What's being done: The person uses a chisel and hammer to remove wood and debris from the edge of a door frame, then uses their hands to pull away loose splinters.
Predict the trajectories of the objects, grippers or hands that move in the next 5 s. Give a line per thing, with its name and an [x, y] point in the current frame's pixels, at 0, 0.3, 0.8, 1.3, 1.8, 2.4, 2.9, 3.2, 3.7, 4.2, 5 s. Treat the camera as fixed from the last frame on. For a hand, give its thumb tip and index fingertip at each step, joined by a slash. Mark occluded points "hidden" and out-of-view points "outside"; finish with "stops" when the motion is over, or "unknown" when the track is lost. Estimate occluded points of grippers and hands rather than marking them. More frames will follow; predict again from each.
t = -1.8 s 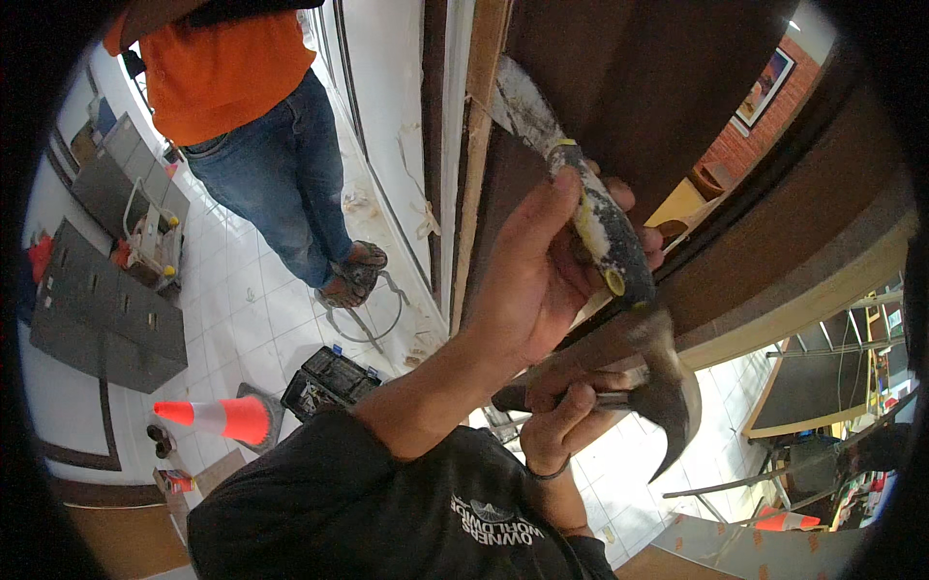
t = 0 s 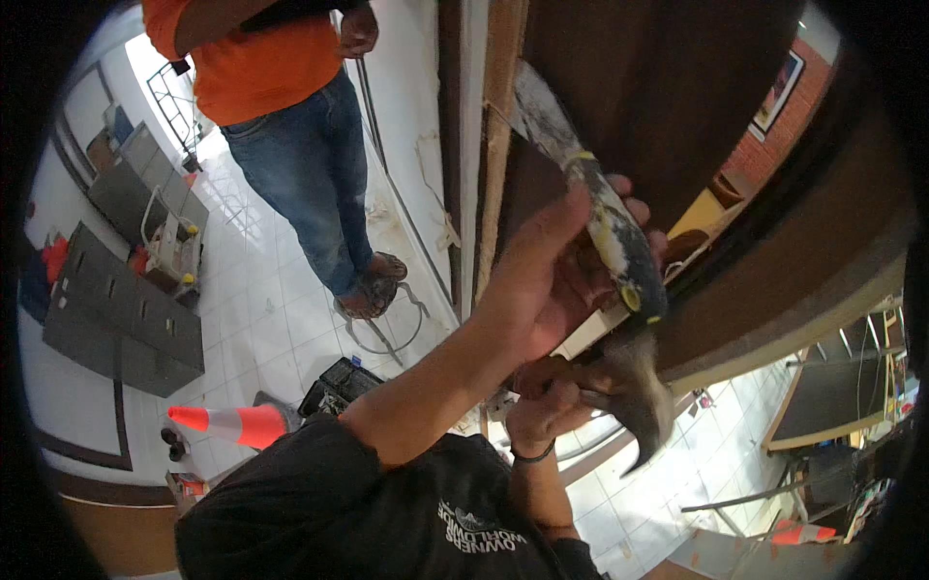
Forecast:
putty knife with black and yellow handle: [591, 183] [568, 185] [583, 188] [567, 188] [542, 195] [514, 199] [366, 195] [429, 278] [558, 376] [584, 367] [585, 385]
claw hammer with black grip: [599, 400] [591, 396] [609, 406] [593, 457] [601, 410] [588, 403] [595, 398] [569, 402] [580, 454] [608, 443] [609, 454]
left hand: [553, 182]/[606, 187] [532, 194]/[588, 194] [555, 176]/[605, 182] [533, 183]/[588, 192] [511, 163]/[567, 195] [492, 172]/[539, 194] [355, 174]/[372, 180] [412, 311]/[480, 314] [495, 102]/[468, 71] [436, 175]/[441, 166] [472, 352]/[470, 336]
right hand: [569, 408]/[542, 400] [545, 374]/[534, 372] [570, 392]/[548, 389] [585, 425]/[542, 419] [575, 399]/[566, 383] [567, 390]/[560, 376] [573, 392]/[565, 377] [510, 417]/[545, 386] [509, 439]/[551, 437] [548, 434]/[583, 436] [549, 442]/[583, 446]

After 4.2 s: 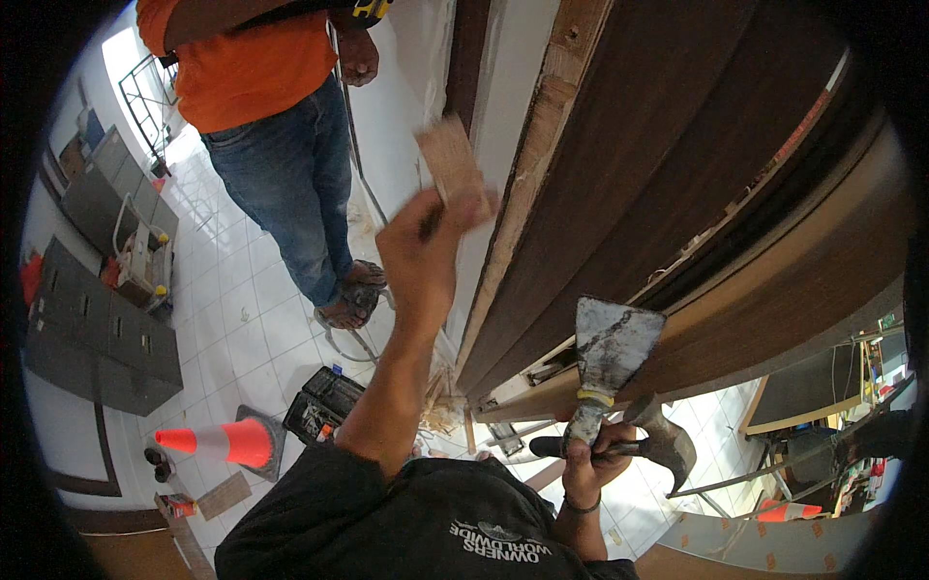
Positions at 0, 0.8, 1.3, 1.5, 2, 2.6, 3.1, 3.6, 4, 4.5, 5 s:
putty knife with black and yellow handle: [599, 381] [599, 397] [585, 393] [583, 381] [534, 309] [558, 287] [552, 292] [545, 282] [544, 283] [567, 280] [587, 276]
claw hammer with black grip: [624, 448] [625, 457] [617, 453] [619, 445] [615, 408] [617, 443] [608, 449] [591, 463] [567, 510] [570, 498] [584, 502]
left hand: [467, 203]/[469, 192] [485, 368]/[481, 351] [533, 161]/[520, 137] [513, 173]/[502, 154] [540, 341]/[548, 318] [529, 297]/[576, 289] [524, 299]/[569, 291] [510, 284]/[560, 284] [513, 283]/[562, 285] [542, 279]/[580, 280] [565, 279]/[599, 273]
right hand: [572, 444]/[600, 442] [572, 451]/[599, 451] [562, 451]/[590, 450] [568, 441]/[594, 442] [577, 412]/[586, 406] [611, 450]/[591, 433] [597, 458]/[582, 440] [577, 468]/[565, 449] [522, 481]/[537, 464] [554, 493]/[550, 467] [566, 503]/[564, 474]

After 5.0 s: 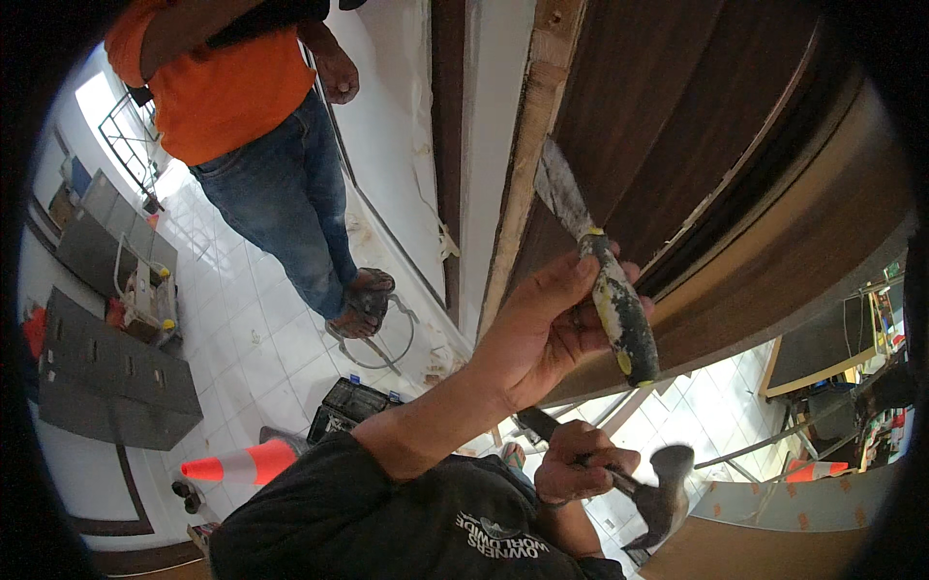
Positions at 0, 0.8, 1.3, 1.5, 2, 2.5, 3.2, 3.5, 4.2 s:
putty knife with black and yellow handle: [598, 254] [612, 242] [618, 240] [615, 235] [616, 237] [612, 236] [601, 230] [589, 225] [557, 345]
claw hammer with black grip: [618, 478] [657, 447] [667, 436] [670, 420] [685, 452] [686, 462] [668, 433] [664, 430] [627, 411]
left hand: [578, 259]/[610, 250] [599, 249]/[629, 237] [609, 252]/[633, 232] [606, 246]/[628, 228] [607, 251]/[628, 233] [599, 248]/[624, 231] [592, 243]/[616, 225] [579, 239]/[603, 218] [558, 382]/[565, 353]
right hand: [601, 481]/[596, 453] [651, 452]/[631, 427] [651, 409]/[632, 406] [665, 422]/[642, 408] [685, 468]/[665, 434] [685, 473]/[664, 439] [653, 433]/[641, 415] [652, 421]/[628, 404] [562, 429]/[598, 414]

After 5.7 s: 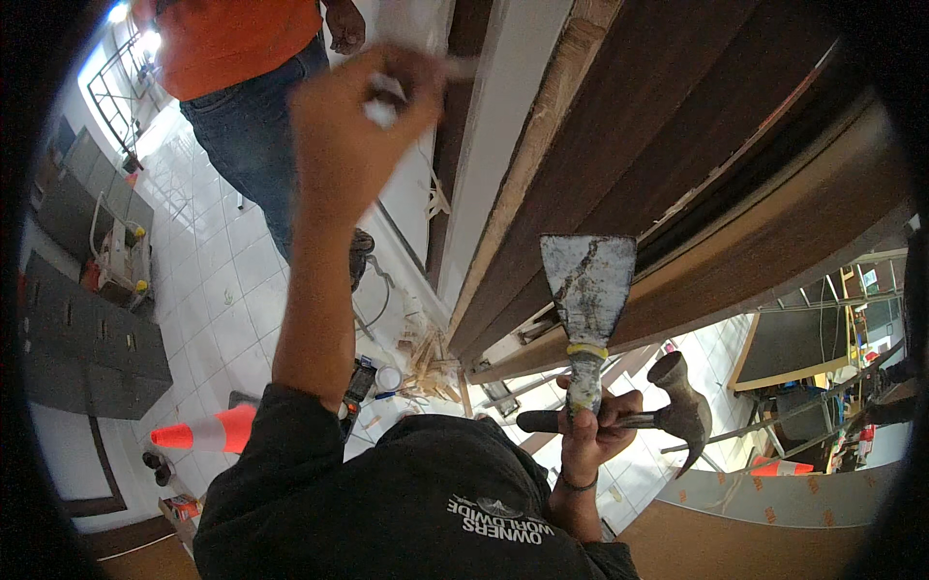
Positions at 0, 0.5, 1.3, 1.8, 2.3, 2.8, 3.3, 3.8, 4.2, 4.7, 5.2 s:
putty knife with black and yellow handle: [588, 333] [575, 361] [573, 357] [561, 301] [562, 271] [565, 253] stops
claw hammer with black grip: [631, 420] [611, 433] [616, 425] [616, 368] [630, 370] [627, 371] [628, 370] [612, 390] stops
left hand: [436, 91]/[432, 73] [455, 370]/[457, 358] [542, 193]/[535, 182] [546, 309]/[548, 299] [565, 281]/[567, 277] [565, 259]/[569, 255] stops
right hand: [582, 412]/[608, 414] [574, 420]/[595, 431] [575, 416]/[596, 426] [569, 354]/[592, 365] [610, 371]/[604, 371] [605, 372]/[602, 351] [611, 368]/[606, 354] [607, 395]/[590, 384] [603, 390]/[589, 377] [607, 386]/[591, 379] [606, 389]/[583, 385]

